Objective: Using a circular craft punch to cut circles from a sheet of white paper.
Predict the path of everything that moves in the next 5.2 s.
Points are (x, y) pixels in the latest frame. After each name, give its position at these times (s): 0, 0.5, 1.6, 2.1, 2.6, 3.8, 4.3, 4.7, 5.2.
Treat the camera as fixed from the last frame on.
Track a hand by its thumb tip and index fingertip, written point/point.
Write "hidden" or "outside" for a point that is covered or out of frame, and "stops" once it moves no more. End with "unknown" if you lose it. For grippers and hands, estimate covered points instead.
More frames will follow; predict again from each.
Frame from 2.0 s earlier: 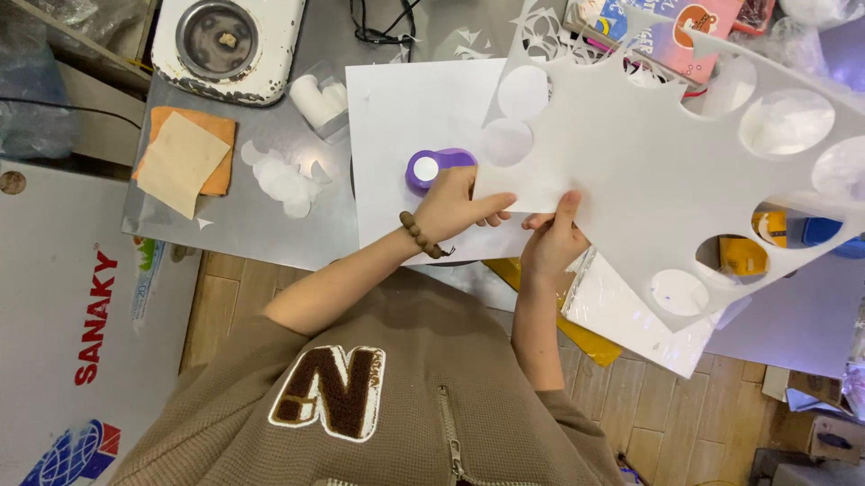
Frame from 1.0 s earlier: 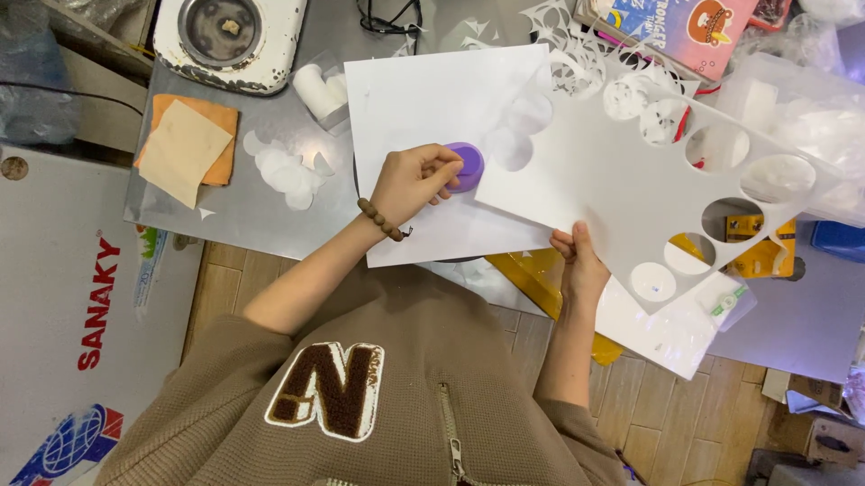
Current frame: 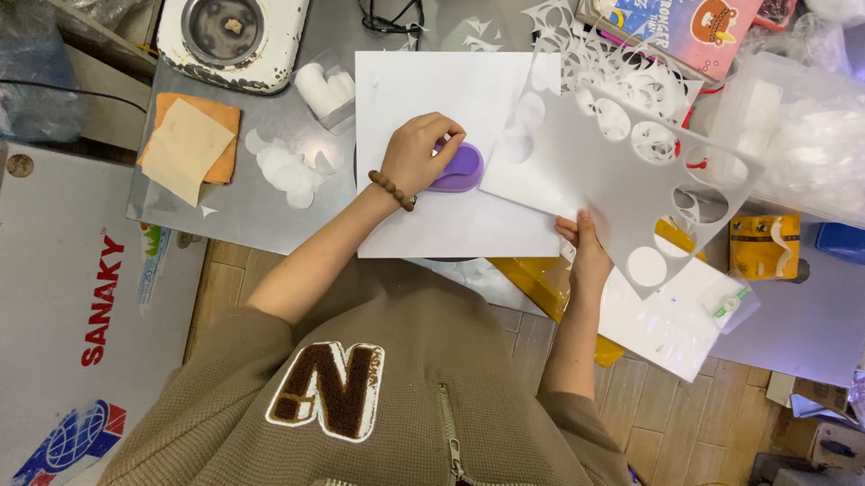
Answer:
translucent white sheet with punched holes: (608, 173) (602, 166) (617, 169) (605, 163) (595, 147) (561, 153) (560, 150) (555, 144) (559, 142)
left hand: (461, 138)/(457, 140) (462, 139)/(458, 140) (491, 162)/(496, 158) (483, 160)/(484, 157) (470, 156)/(473, 154) (479, 164)/(461, 148) stops
right hand: (586, 211)/(586, 207) (577, 201)/(575, 200) (582, 208)/(580, 206) (575, 207)/(574, 205) (577, 197)/(578, 196) (528, 205)/(522, 207) (528, 199)/(525, 201) (527, 197)/(520, 205) (530, 197)/(530, 197)

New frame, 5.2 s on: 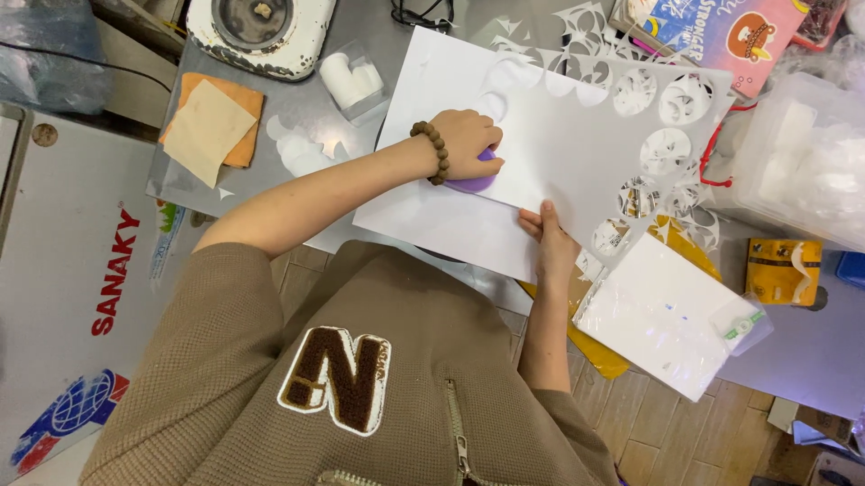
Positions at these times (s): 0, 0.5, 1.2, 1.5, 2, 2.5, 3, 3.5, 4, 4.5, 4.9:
translucent white sheet with punched holes: (584, 149) (585, 147) (584, 146) (579, 148) (567, 145) (646, 180) (678, 205) (573, 173) (553, 235) (585, 246) (588, 202)
purple circle craft punch: (470, 169) (470, 168) (469, 167) (472, 168) (479, 167) (472, 167) (482, 185) (482, 185) (482, 185) (482, 185) (462, 153)
left hand: (498, 165)/(483, 152) (496, 162)/(482, 151) (495, 161)/(482, 150) (505, 164)/(481, 152) (486, 169)/(485, 150) (497, 149)/(491, 120) (558, 230)/(559, 216) (462, 198)/(465, 203) (453, 247)/(472, 220) (479, 164)/(502, 188) (492, 126)/(485, 112)
right hand: (549, 202)/(549, 202) (548, 201)/(548, 200) (547, 199)/(543, 201) (548, 197)/(542, 200) (548, 198)/(537, 205) (608, 219)/(610, 216) (578, 242)/(560, 237) (594, 301)/(617, 271) (529, 301)/(537, 270) (548, 289)/(556, 266) (569, 240)/(558, 225)

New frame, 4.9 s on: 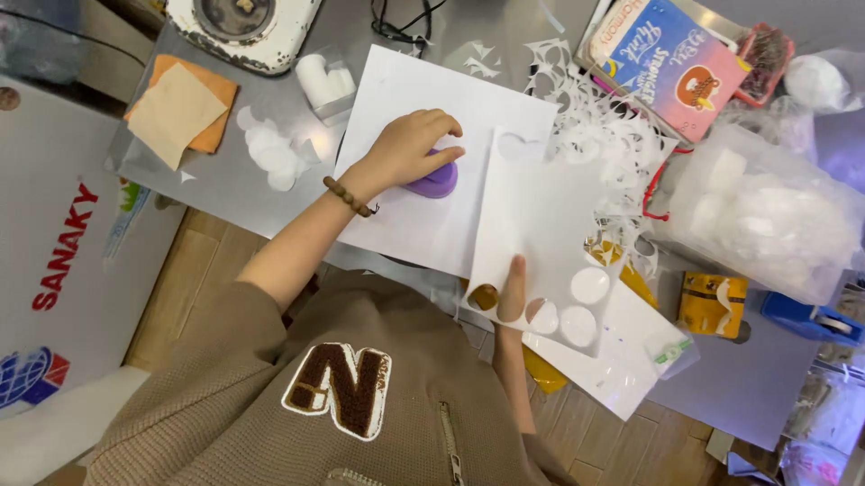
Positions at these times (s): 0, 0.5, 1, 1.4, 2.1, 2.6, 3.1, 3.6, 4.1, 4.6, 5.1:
translucent white sheet with punched holes: (547, 229) (519, 230) (511, 230) (503, 231) (526, 247) (526, 238) (526, 238) (506, 228) (499, 234) (500, 233) (495, 240)
purple circle craft punch: (431, 174) (448, 174) (451, 183) (453, 183) (457, 178) (458, 177) (459, 179) (459, 179) (460, 178) (460, 178) (451, 187)
left hand: (459, 152)/(454, 138) (472, 158)/(455, 157) (471, 163)/(462, 143) (466, 160)/(460, 154) (470, 198)/(470, 156) (471, 195)/(470, 158) (470, 197)/(473, 157) (469, 197)/(476, 158) (469, 198)/(462, 162) (470, 194)/(467, 160) (463, 199)/(464, 160)
right hand: (528, 264)/(519, 249) (500, 252)/(480, 247) (494, 256)/(472, 253) (484, 259)/(461, 256) (507, 277)/(491, 265) (509, 259)/(497, 247) (503, 262)/(486, 251) (494, 254)/(475, 248) (483, 261)/(462, 262) (477, 261)/(454, 263) (475, 266)/(450, 265)

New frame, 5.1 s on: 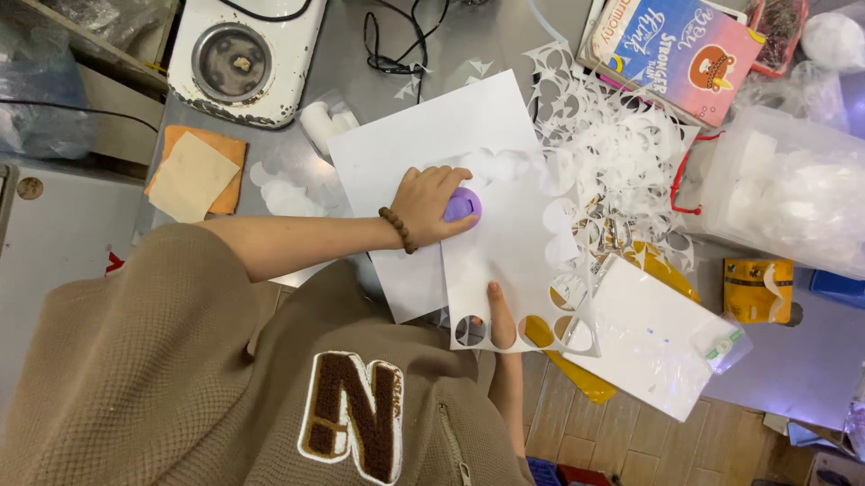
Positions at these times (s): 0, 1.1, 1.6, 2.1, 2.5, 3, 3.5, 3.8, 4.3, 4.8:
translucent white sheet with punched holes: (511, 252) (499, 207) (500, 214) (496, 213) (495, 216) (497, 218) (604, 241) (615, 248) (611, 257) (611, 265)
purple circle craft punch: (458, 207) (457, 203) (455, 204) (456, 205) (458, 204) (458, 209) (457, 212) (456, 202) (440, 178) (431, 162)
left hand: (472, 219)/(467, 179) (467, 221)/(463, 162) (466, 221)/(460, 169) (475, 220)/(462, 170) (476, 218)/(447, 190) (476, 222)/(462, 180) (458, 240)/(458, 190) (459, 201)/(452, 175) (433, 156)/(432, 157) (425, 151)/(420, 132)
right hand: (494, 282)/(469, 284) (484, 260)/(476, 268) (483, 267)/(476, 272) (484, 265)/(480, 271) (485, 268)/(480, 278) (489, 269)/(489, 280) (566, 284)/(566, 281) (568, 289)/(572, 279) (565, 297)/(571, 286) (564, 300)/(569, 289)

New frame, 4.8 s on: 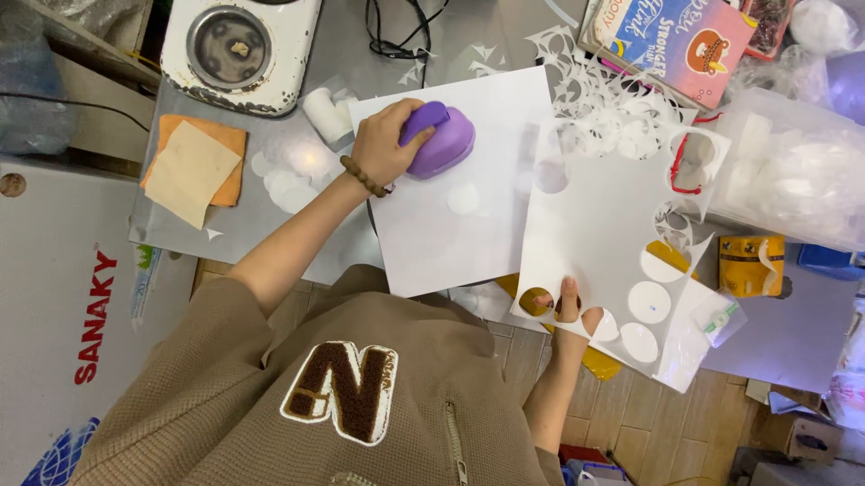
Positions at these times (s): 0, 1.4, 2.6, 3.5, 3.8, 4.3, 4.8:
translucent white sheet with punched holes: (615, 240) (610, 239) (581, 199) (590, 188) (586, 218) (560, 220) (550, 211)
purple circle craft punch: (437, 139) (434, 253) (449, 248) (449, 248) (449, 248) (459, 190) (462, 188)
small bunch of white paper circles: (464, 198) (464, 198) (459, 179) hidden hidden hidden hidden
left hand: (432, 128)/(426, 108) (430, 271)/(429, 241) (452, 183)/(466, 172) (343, 120)/(361, 92) (438, 272)/(461, 210) (461, 205)/(451, 175) (470, 205)/(458, 175)
right hand: (569, 275)/(573, 265) (569, 280)/(564, 275) (538, 247)/(544, 237) (544, 255)/(545, 261) (542, 261)/(541, 260) (530, 263)/(524, 261) (528, 253)/(516, 259)

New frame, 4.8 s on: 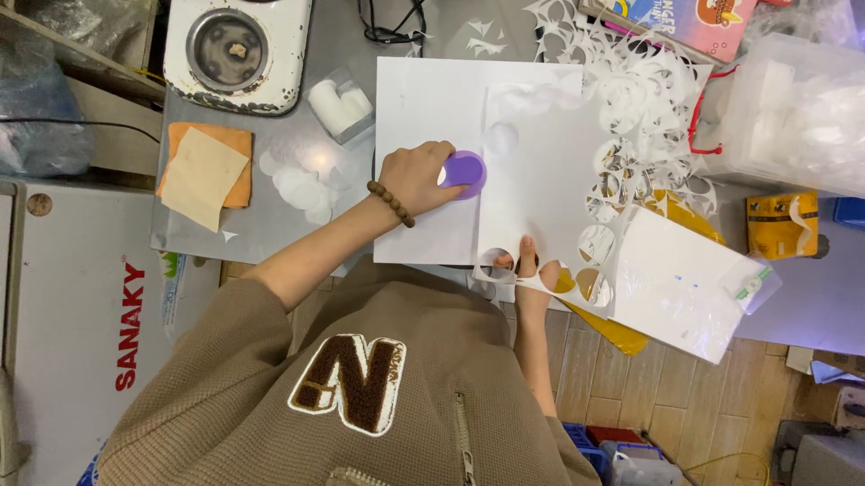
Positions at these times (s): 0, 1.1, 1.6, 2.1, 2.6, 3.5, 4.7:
translucent white sheet with punched holes: (547, 189) (518, 176) (505, 169) (498, 167) (490, 181) (482, 135) (480, 116)
left hand: (464, 189)/(449, 159) (485, 182)/(484, 113) (481, 177)/(473, 135) (476, 177)/(457, 141) (461, 191)/(448, 164) (477, 185)/(460, 140) (482, 177)/(461, 125)
right hand: (527, 234)/(516, 242) (506, 227)/(499, 232) (499, 223)/(493, 233) (494, 222)/(487, 238) (488, 233)/(482, 256) (492, 195)/(493, 203) (492, 185)/(497, 197)

